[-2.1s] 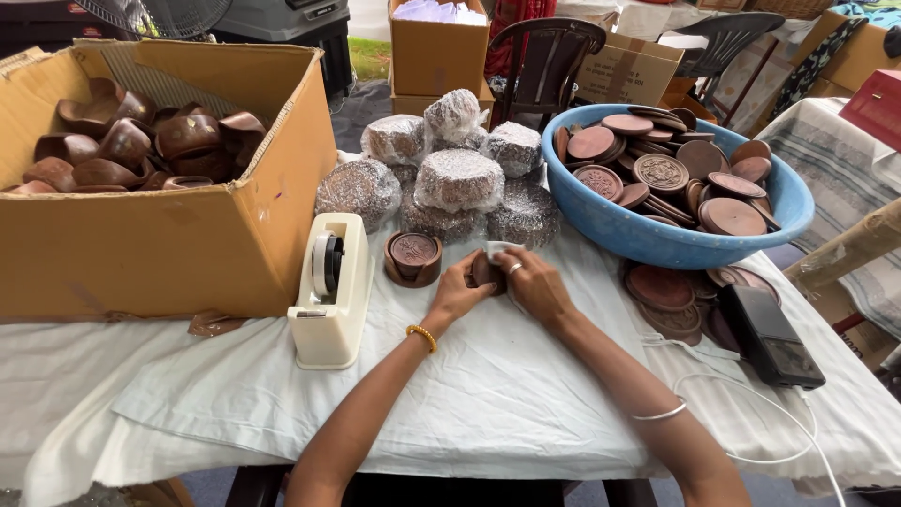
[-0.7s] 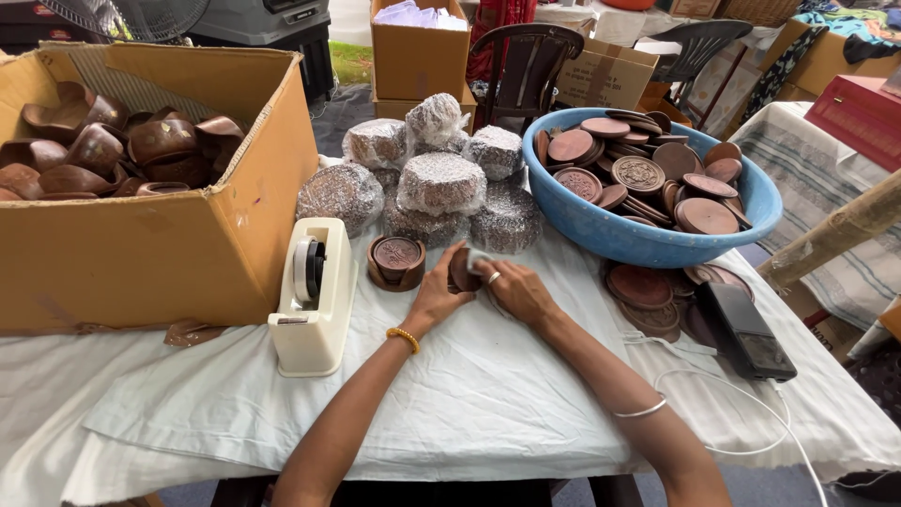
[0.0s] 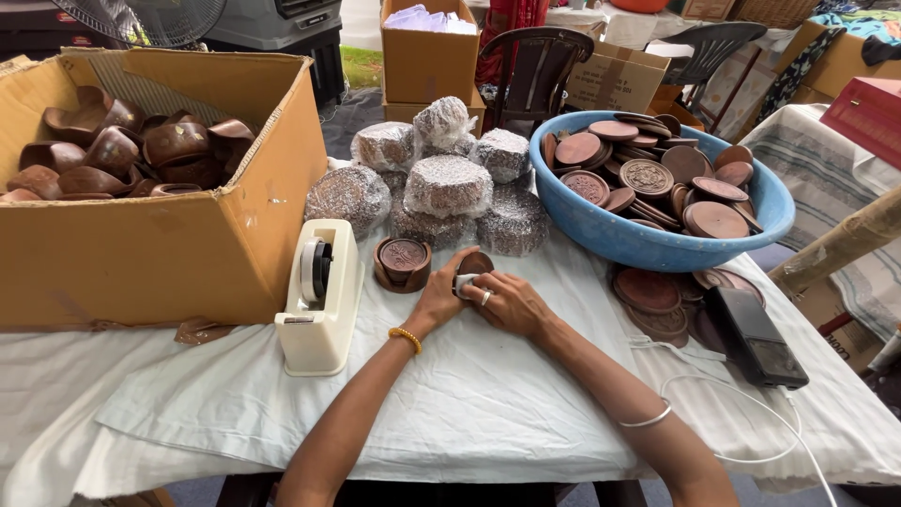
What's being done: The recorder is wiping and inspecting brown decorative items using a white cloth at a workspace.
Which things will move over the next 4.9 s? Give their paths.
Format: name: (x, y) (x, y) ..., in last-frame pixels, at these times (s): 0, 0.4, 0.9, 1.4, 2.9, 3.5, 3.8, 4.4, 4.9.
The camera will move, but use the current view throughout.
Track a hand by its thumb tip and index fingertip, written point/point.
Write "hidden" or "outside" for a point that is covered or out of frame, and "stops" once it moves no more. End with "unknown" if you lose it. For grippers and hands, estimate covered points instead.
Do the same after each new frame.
white wiping cloth: (466, 284) (487, 276) (493, 268) (494, 266) (487, 262) (492, 254) (488, 257) (497, 258) (499, 261)
left hand: (478, 298)/(477, 244) (481, 303)/(474, 244) (480, 304)/(474, 246) (482, 302)/(473, 246) (478, 303)/(473, 245) (476, 297)/(473, 261) stops
right hand: (471, 298)/(465, 289) (488, 287)/(484, 271) (492, 278)/(489, 262) (494, 274)/(493, 260) (484, 279)/(481, 261) (493, 275)/(490, 259) (486, 282)/(477, 271) (499, 271)/(493, 256) (498, 276)/(493, 259)

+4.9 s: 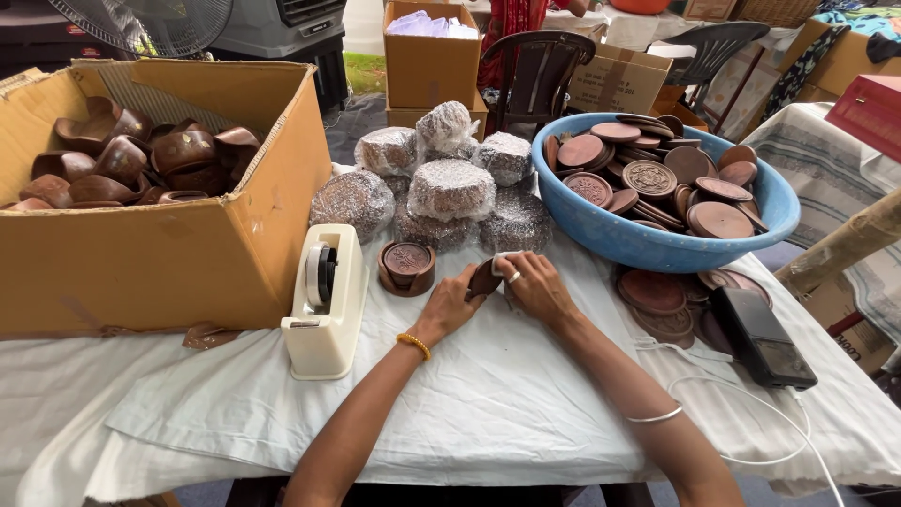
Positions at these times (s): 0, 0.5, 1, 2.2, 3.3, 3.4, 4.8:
white wiping cloth: (504, 263) (493, 268) (500, 269) (475, 269) (504, 262) (496, 258) (505, 277)
right hand: (504, 278)/(498, 262) (494, 272)/(493, 257) (503, 261)/(497, 248) (485, 282)/(477, 258) (511, 260)/(508, 245) (508, 263)/(505, 247) (506, 269)/(514, 271)

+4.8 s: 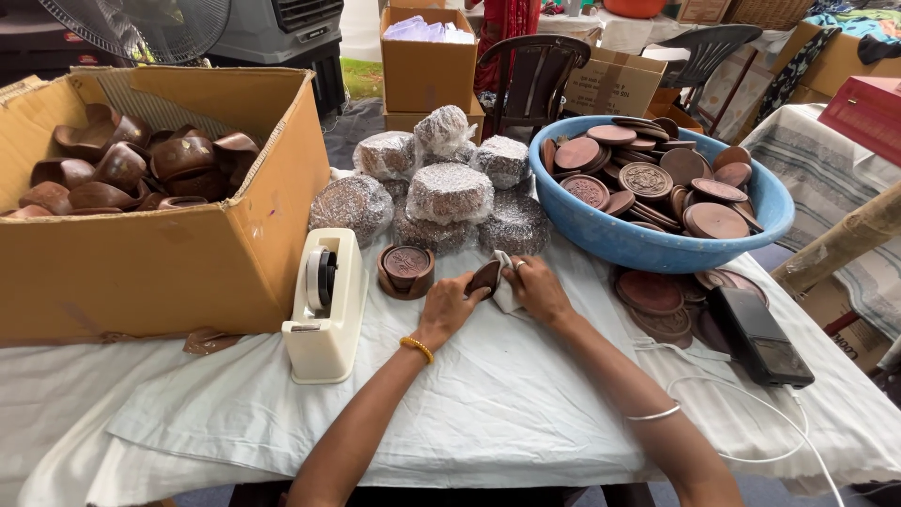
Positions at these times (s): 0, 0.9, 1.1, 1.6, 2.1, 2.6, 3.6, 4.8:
white wiping cloth: (504, 280) (505, 277) (495, 270) (508, 281) (499, 280) (480, 277) (476, 281) (504, 282)
right hand: (505, 272)/(513, 274) (511, 266)/(507, 252) (507, 272)/(497, 254) (509, 272)/(513, 264) (499, 277)/(488, 257) (489, 278)/(482, 259) (489, 284)/(477, 264) (504, 275)/(509, 262)

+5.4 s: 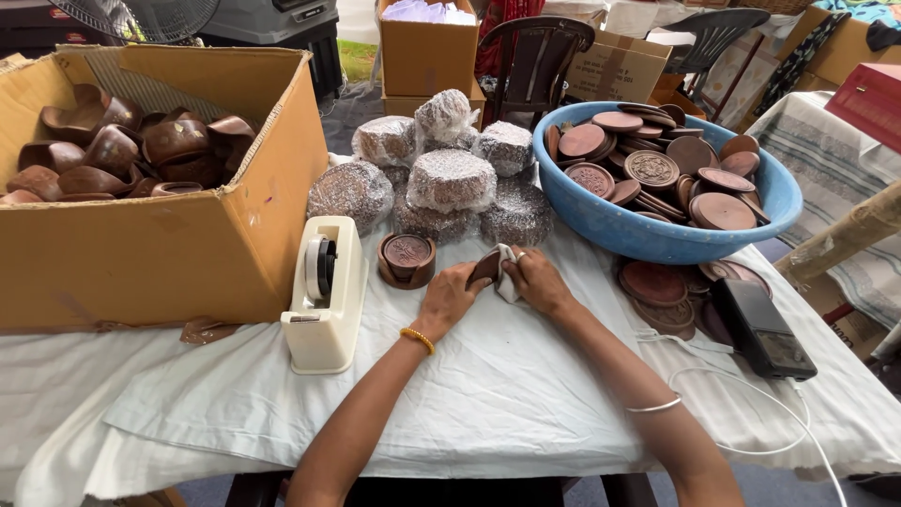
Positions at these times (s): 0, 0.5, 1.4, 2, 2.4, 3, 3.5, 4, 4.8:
round brown coaster: (486, 268) (479, 285) (483, 279) (487, 279) (486, 274) (460, 247) (479, 264) (476, 264) (470, 271)
white wiping cloth: (505, 273) (482, 271) (489, 269) (491, 264) (504, 274) (478, 263) (482, 278) (478, 277) (476, 273)
left hand: (488, 281)/(479, 271) (478, 288)/(477, 278) (488, 280)/(480, 276) (492, 282)/(484, 276) (493, 281)/(487, 273) (438, 237)/(480, 222) (461, 243)/(503, 243) (460, 246)/(495, 245) (441, 242)/(487, 240)
right hand: (505, 262)/(508, 254) (489, 274)/(486, 256) (491, 276)/(486, 258) (502, 265)/(499, 248) (500, 269)/(498, 256) (483, 280)/(472, 246) (484, 286)/(471, 275) (476, 284)/(468, 272) (481, 274)/(473, 253)

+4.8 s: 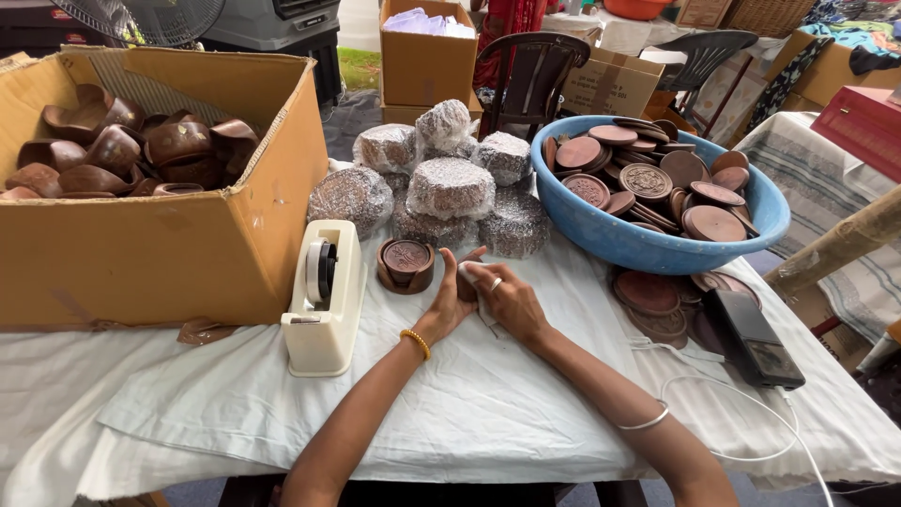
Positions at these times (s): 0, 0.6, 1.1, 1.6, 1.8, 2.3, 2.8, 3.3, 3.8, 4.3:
round brown coaster: (467, 279) (473, 272) (469, 270) (466, 271) (463, 274) (464, 271) (486, 264) (412, 251) stops
white wiping cloth: (474, 280) (467, 278) (465, 283) (472, 277) (476, 277) (482, 283) (512, 285) (510, 293) (511, 296) (548, 238)
left hand: (440, 249)/(485, 248) (440, 248)/(490, 250) (434, 246)/(485, 250) (437, 246)/(483, 255) (436, 249)/(479, 255) (437, 248)/(478, 249) (501, 272)/(489, 245) (443, 257)/(401, 208) (444, 256)/(407, 209) (420, 245)/(418, 235)
right hand: (479, 281)/(471, 261) (469, 298)/(455, 277) (467, 292)/(458, 278) (473, 290)/(469, 284) (479, 283)/(477, 274) (483, 284)/(484, 275) (508, 261)/(513, 250) (504, 273)/(502, 265) (498, 273)/(499, 261) (562, 241)/(549, 234)

